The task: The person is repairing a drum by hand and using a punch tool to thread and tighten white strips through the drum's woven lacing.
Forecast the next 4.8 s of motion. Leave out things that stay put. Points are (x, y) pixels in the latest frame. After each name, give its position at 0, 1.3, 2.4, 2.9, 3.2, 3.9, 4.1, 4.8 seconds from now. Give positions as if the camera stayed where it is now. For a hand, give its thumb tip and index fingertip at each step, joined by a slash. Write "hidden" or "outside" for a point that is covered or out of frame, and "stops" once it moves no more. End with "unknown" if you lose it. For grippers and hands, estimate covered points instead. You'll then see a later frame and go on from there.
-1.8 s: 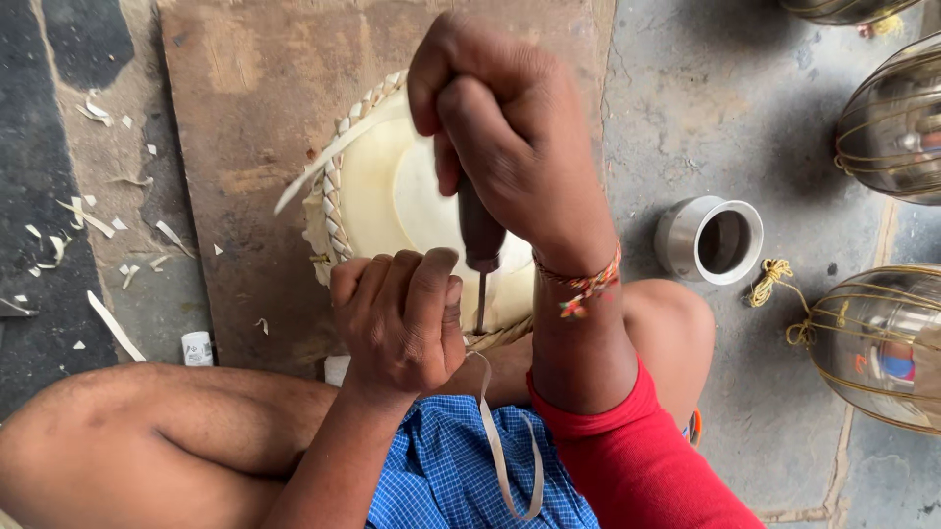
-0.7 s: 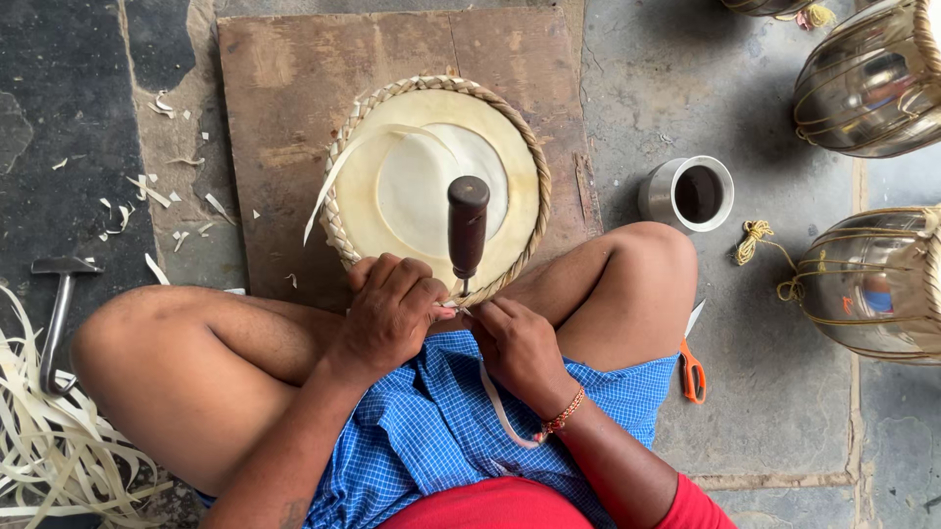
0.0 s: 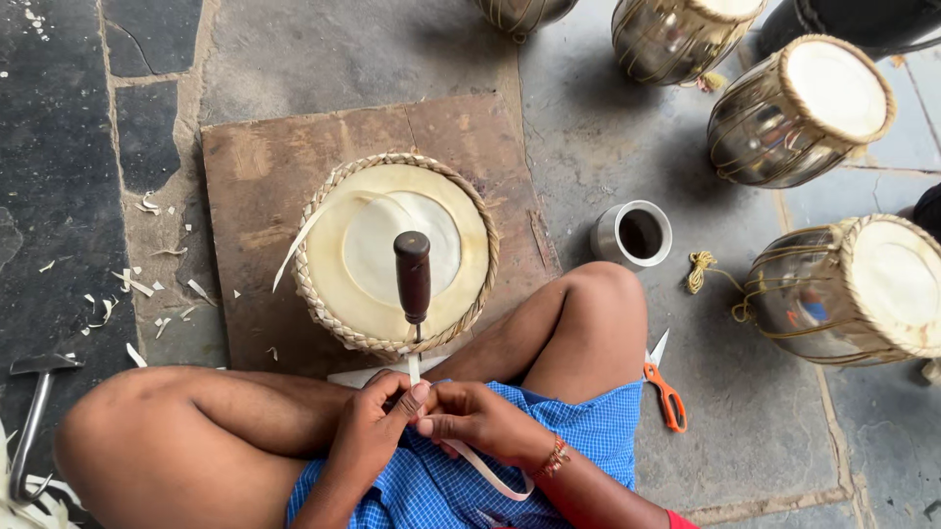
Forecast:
wooden-handled punch awl: (413, 287) (413, 287) (413, 287) (413, 287) (413, 287) (413, 287) (408, 309) (416, 287)
white lacing strip: (478, 467) (419, 430) (406, 476) (390, 492) (417, 468) (412, 496) (433, 466) (436, 466)
left hand: (426, 389)/(420, 399) (399, 406)/(440, 398) (446, 415)/(453, 393) (450, 419)/(447, 408) (443, 407)/(441, 409) (422, 403)/(422, 400) (415, 406)/(415, 395) (415, 405)/(410, 409)
right hand: (424, 421)/(418, 422) (452, 431)/(456, 436) (458, 407)/(454, 399) (453, 403)/(459, 396) (528, 360)/(545, 367) (443, 318)/(455, 253) (381, 290)/(380, 262) (387, 272)/(382, 255)

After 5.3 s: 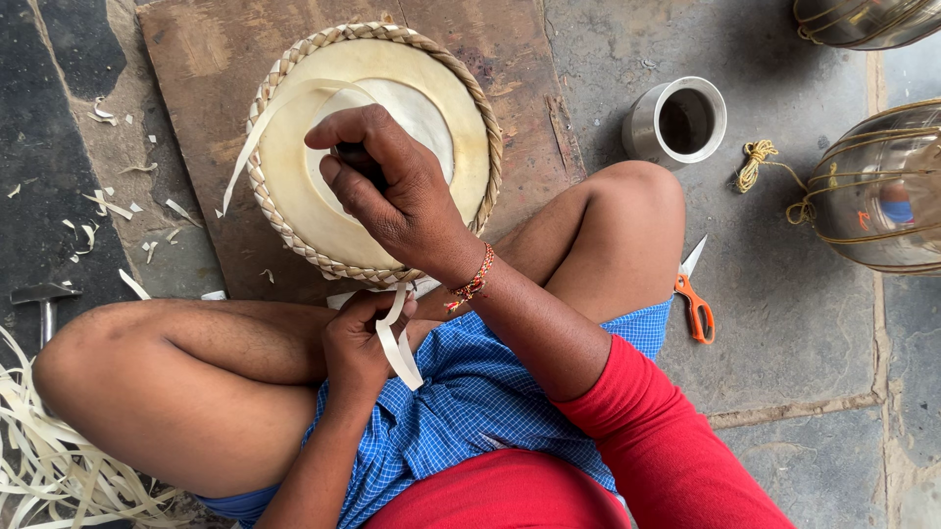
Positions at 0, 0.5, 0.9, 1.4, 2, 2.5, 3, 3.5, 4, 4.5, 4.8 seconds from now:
wooden-handled punch awl: (368, 176) (380, 172) (415, 204) (392, 171) (514, 322) hidden hidden hidden hidden hidden hidden
white lacing strip: (409, 378) (412, 368) (388, 380) (398, 391) (428, 375) (483, 235) (462, 298) (449, 359) (455, 279) (474, 108) (474, 108)
left hand: (412, 306)/(406, 299) (418, 297)/(415, 295) (409, 293)/(382, 301) (416, 306)/(421, 272) (411, 282)/(403, 261) (409, 286)/(402, 275) (407, 289)/(400, 269) (417, 291)/(400, 272) (410, 272)/(400, 271) (410, 278)/(400, 267) (396, 238)/(379, 217)
right hand: (331, 168)/(321, 147) (341, 164)/(334, 139) (401, 160)/(385, 133) (421, 91)/(356, 60) (462, 367)/(448, 339) (514, 191)/(520, 201) (451, 278)/(424, 257) (461, 228)/(457, 232) (419, 260)/(412, 246) (577, 123)/(567, 127) (452, 244)/(467, 237)

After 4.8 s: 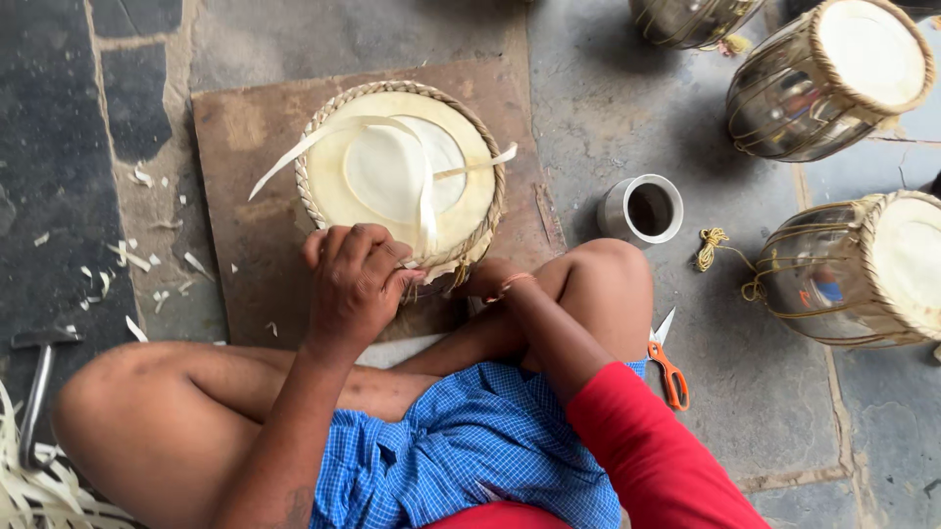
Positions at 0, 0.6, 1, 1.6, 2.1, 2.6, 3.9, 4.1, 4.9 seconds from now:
wooden-handled punch awl: hidden (565, 158) (466, 150) (471, 156) (423, 122) (442, 199) (471, 315) (461, 316) (485, 340)
white lacing strip: (368, 121) (368, 121) (368, 121) (368, 121) (368, 121) (368, 121) (368, 121) (368, 121) (457, 295)
left hand: (419, 273)/(407, 253) (429, 277)/(433, 257) (433, 275)/(433, 251) (434, 273)/(436, 245) (439, 271)/(436, 241) (441, 276)/(426, 269) (440, 275)/(426, 265) (438, 275)/(429, 265) (451, 298)/(462, 283)
right hand: (454, 297)/(467, 291) (604, 155)/(628, 134) (563, 129)/(565, 105) (543, 137)/(563, 123) (475, 138)/(507, 114) (501, 259)/(520, 219) (499, 363)/(498, 321) (493, 357)/(489, 322) (486, 290)/(463, 304)

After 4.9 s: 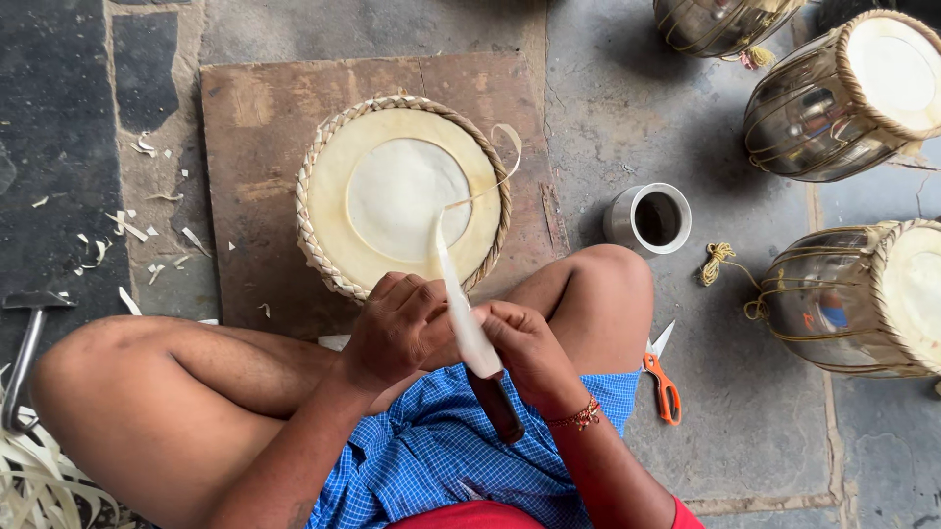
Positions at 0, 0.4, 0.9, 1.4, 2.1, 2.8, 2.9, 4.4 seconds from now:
wooden-handled punch awl: (488, 394) (488, 394) (488, 394) (488, 394) (479, 365) (478, 367) (486, 383) (468, 393)
white lacing strip: (465, 326) (495, 316) (460, 271) (436, 250) (409, 164) (439, 193) (439, 192) (457, 185)
left hand: (453, 319)/(467, 306) (422, 272)/(399, 258) (478, 360)/(478, 328) (487, 361)/(482, 349) (415, 286)/(399, 288) (439, 290)/(425, 290) (443, 291)/(428, 289) (433, 305)/(432, 289)
right hand: (489, 312)/(463, 323) (526, 393)/(505, 392) (485, 370)/(471, 370) (486, 368)/(486, 365) (459, 377)/(467, 338) (462, 377)/(453, 352) (470, 364)/(444, 345) (447, 315)/(463, 331)

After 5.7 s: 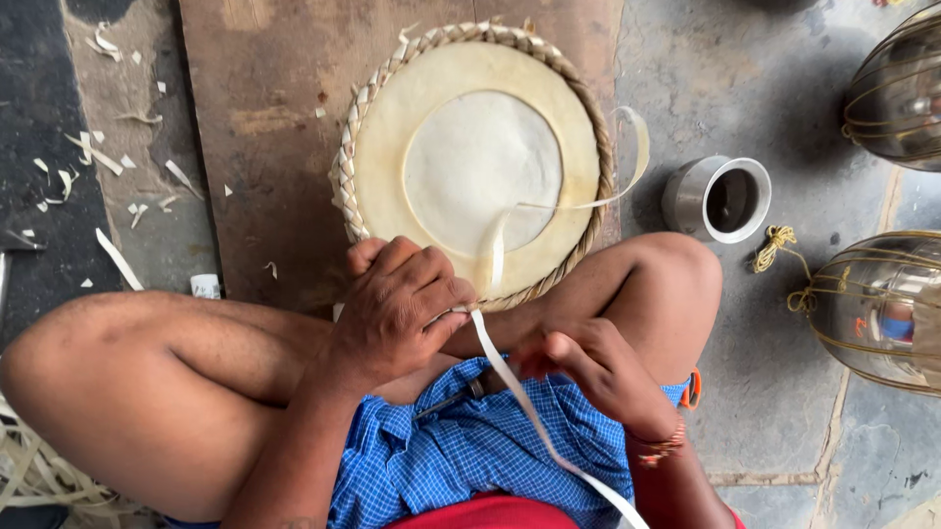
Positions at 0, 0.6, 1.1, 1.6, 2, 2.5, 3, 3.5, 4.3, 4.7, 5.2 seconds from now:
wooden-handled punch awl: (493, 382) (497, 385) (615, 366) (637, 245) (602, 211) (628, 304) (620, 315) (611, 346) (553, 371) (519, 382) (506, 363)
white lacing strip: (532, 419) (524, 419) (529, 429) (535, 397) (537, 379) (538, 396) (534, 397) (542, 399) (547, 411) (515, 444) (512, 453)
left hand: (468, 322)/(470, 305) (477, 317)/(472, 302) (463, 317)/(465, 308) (478, 303)/(462, 296) (487, 298)/(463, 287) (478, 301)/(460, 295) (466, 298)/(459, 297) (460, 297)/(461, 299) (465, 298)/(461, 297) (468, 291)/(458, 292) (468, 287)/(456, 284)
right hand: (547, 339)/(521, 364) (528, 370)/(513, 351) (621, 410)/(628, 346) (713, 210)/(732, 153) (651, 144)/(661, 124) (678, 303)/(720, 283) (639, 339)/(585, 293) (618, 376)/(581, 315) (545, 393)/(547, 350) (508, 396)/(518, 339) (494, 360)/(474, 330)

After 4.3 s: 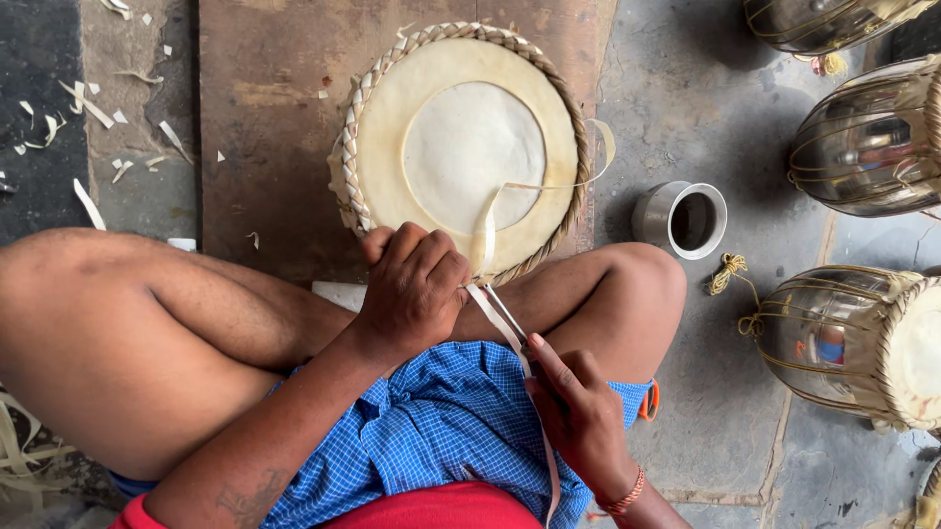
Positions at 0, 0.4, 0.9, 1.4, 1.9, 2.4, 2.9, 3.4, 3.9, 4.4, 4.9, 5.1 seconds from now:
wooden-handled punch awl: (538, 367) (507, 375) (495, 357) (485, 347) (512, 389) (512, 389) (512, 389) (512, 389) (499, 355) (495, 355) stops
white lacing strip: (544, 187) (544, 187) (544, 187) (544, 187) (565, 272) (550, 351) (486, 297) (523, 265) (475, 177) (470, 172) (473, 173) (479, 175)
white lacing strip: (535, 397) (500, 424) (492, 427) (478, 420) stops
left hand: (462, 285)/(460, 281) (465, 279)/(458, 276) (465, 275)/(457, 269) (479, 258)/(467, 245) (493, 254)/(500, 246) (492, 245)/(492, 242) (514, 304)/(519, 289) (539, 349)/(532, 333) (466, 254)/(447, 255) (461, 242)/(444, 250) stops
right hand: (529, 389)/(534, 344) (495, 385)/(508, 331) (484, 351)/(464, 323) (478, 337)/(469, 358) (574, 344)/(572, 324) (574, 396)/(554, 392) (521, 347)/(499, 337) (529, 344)/(507, 339) (480, 346)/(481, 317) (488, 338)/(463, 328) (474, 340)/(472, 319) (472, 341)/(481, 318)

